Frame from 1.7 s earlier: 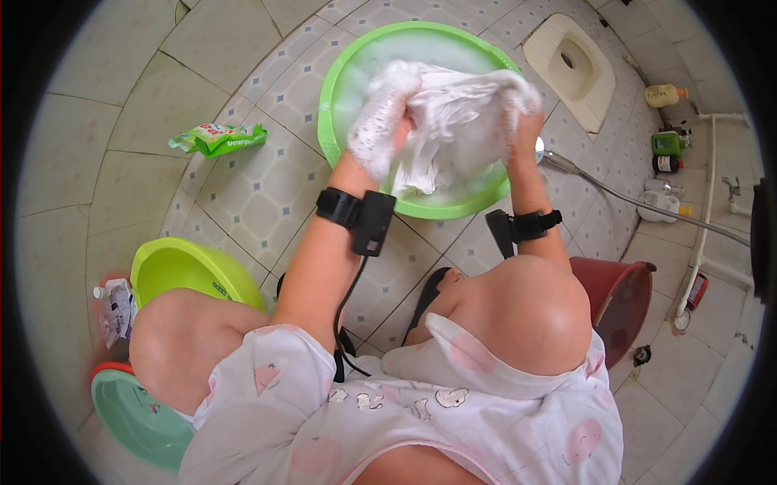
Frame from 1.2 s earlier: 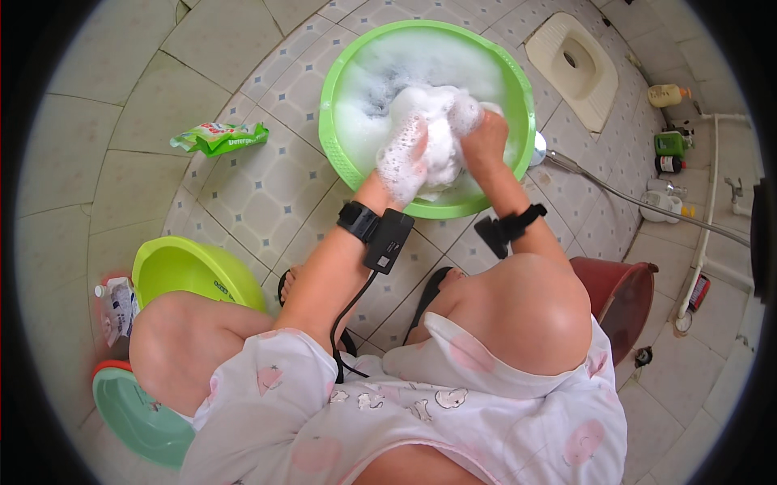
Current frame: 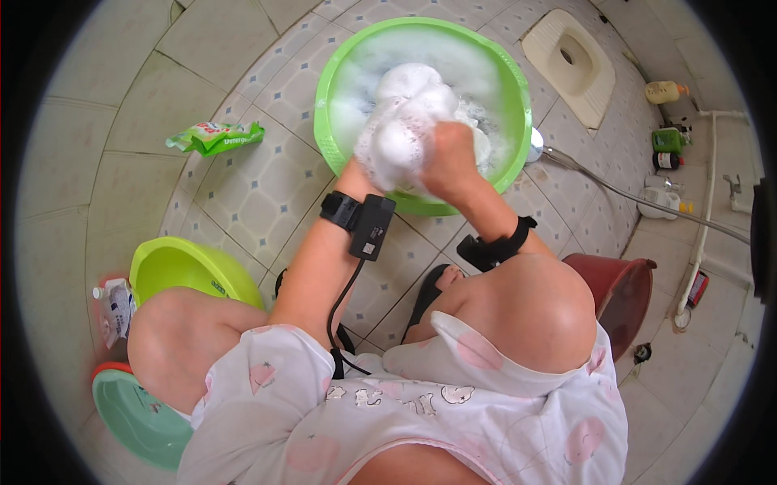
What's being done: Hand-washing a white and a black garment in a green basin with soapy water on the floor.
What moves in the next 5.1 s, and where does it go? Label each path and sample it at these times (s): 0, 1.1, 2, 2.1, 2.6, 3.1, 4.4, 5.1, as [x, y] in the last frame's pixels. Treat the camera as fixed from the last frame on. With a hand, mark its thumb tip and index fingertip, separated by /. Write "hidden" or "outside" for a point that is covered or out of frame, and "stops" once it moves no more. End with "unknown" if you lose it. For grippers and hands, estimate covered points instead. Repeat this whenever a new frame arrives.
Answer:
white garment: [409, 121] [438, 123] [422, 114] [433, 117] [430, 116] [439, 117] hidden [434, 116]
left hand: [422, 95]/[439, 86] [410, 84]/[422, 81] [412, 113]/[428, 111] [405, 90]/[420, 95] [418, 107]/[436, 111] [407, 57]/[436, 64] [416, 100]/[443, 102] [418, 100]/[444, 101]
right hand: [423, 135]/[417, 114] [468, 87]/[467, 85] [390, 160]/[392, 148] [409, 154]/[410, 144] [395, 132]/[402, 123] [466, 92]/[472, 78] [418, 114]/[432, 123] [408, 122]/[417, 115]

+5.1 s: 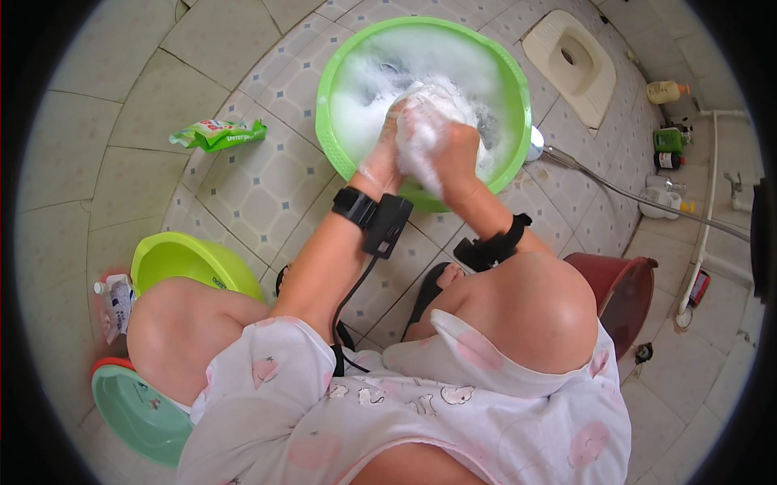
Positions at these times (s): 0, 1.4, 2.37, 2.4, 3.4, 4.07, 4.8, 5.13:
white garment: [431, 115] [413, 90] [417, 77] [416, 77] [384, 100] [394, 89] [416, 100] [397, 97]
left hand: [416, 99]/[442, 100] [304, 34]/[330, 22] [391, 55]/[421, 64] [382, 53]/[415, 60] [283, 56]/[311, 38] [425, 109]/[428, 95] [442, 107]/[449, 100] [423, 95]/[426, 91]
right hand: [406, 121]/[414, 114] [539, 103]/[531, 88] [417, 132]/[402, 94] [413, 144]/[394, 106] [438, 126]/[446, 111] [425, 105]/[426, 103] [476, 96]/[480, 100] [459, 119]/[449, 107]

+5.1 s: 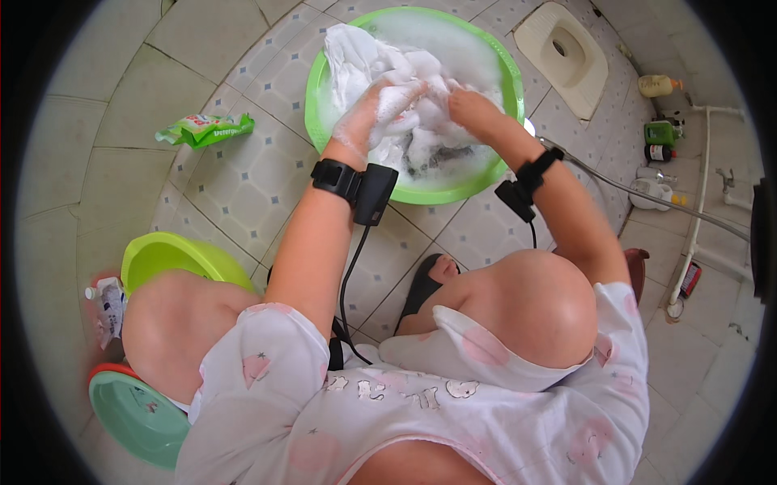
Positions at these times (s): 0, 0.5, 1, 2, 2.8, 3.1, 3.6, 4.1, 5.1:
white garment: [395, 87] [395, 85] [422, 88] [397, 89] [421, 74] [404, 109] [433, 95] [417, 104] [426, 108]
left hand: [422, 86]/[425, 83] [424, 83]/[428, 84] [455, 99]/[464, 81] [415, 91]/[442, 82] [430, 72]/[447, 66] [420, 93]/[443, 83] [436, 88]/[456, 86] [440, 99]/[452, 79] [382, 71]/[392, 63]
right hand: [456, 112]/[446, 99] [449, 121]/[448, 116] [436, 97]/[441, 77] [411, 103]/[420, 95] [457, 75]/[454, 56] [420, 98]/[416, 91] [455, 91]/[452, 82] [425, 110]/[427, 93] [466, 88]/[470, 66]

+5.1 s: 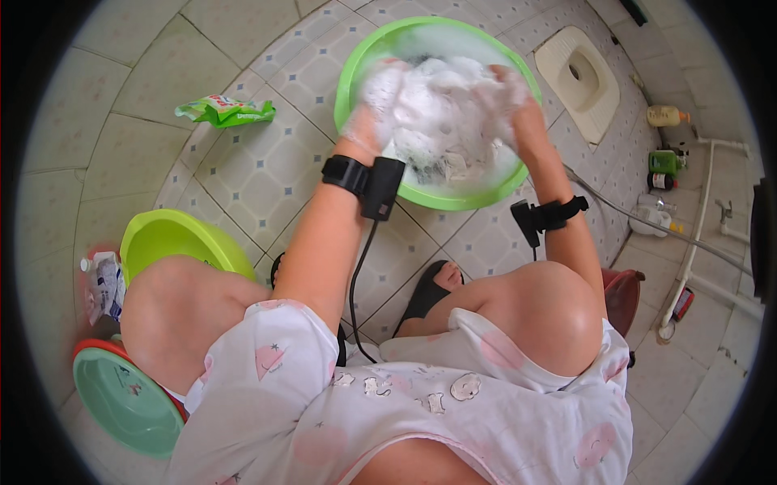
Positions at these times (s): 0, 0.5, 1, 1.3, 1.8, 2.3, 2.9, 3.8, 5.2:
white garment: [447, 115] [446, 110] [495, 115] [494, 113] [493, 106] [493, 106] [493, 106] [493, 106] hidden
black garment: [456, 161] [456, 161] [456, 161] [483, 101] [441, 111] [451, 117] [408, 104] [445, 117] [452, 122]
left hand: [409, 75]/[418, 69] [397, 82]/[402, 86] [424, 96]/[434, 96] [483, 79]/[499, 72] [437, 76]/[452, 77] [442, 71]/[454, 75] [427, 96]/[439, 95] [436, 90]/[453, 97] [443, 94]/[459, 102]
right hand: [484, 100]/[490, 79] [477, 120]/[478, 119] [499, 100]/[504, 83] [456, 130]/[453, 92] [429, 116]/[443, 95] [451, 80]/[446, 85] [406, 134]/[397, 112] [433, 102]/[439, 107] [445, 92]/[451, 100]

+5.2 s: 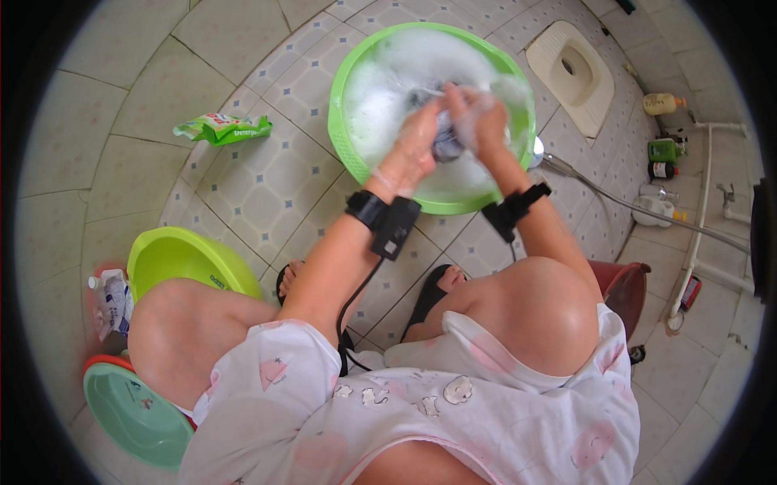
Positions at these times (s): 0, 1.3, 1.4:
right hand: [439, 98]/[445, 106] [464, 100]/[458, 95] [465, 95]/[456, 88]

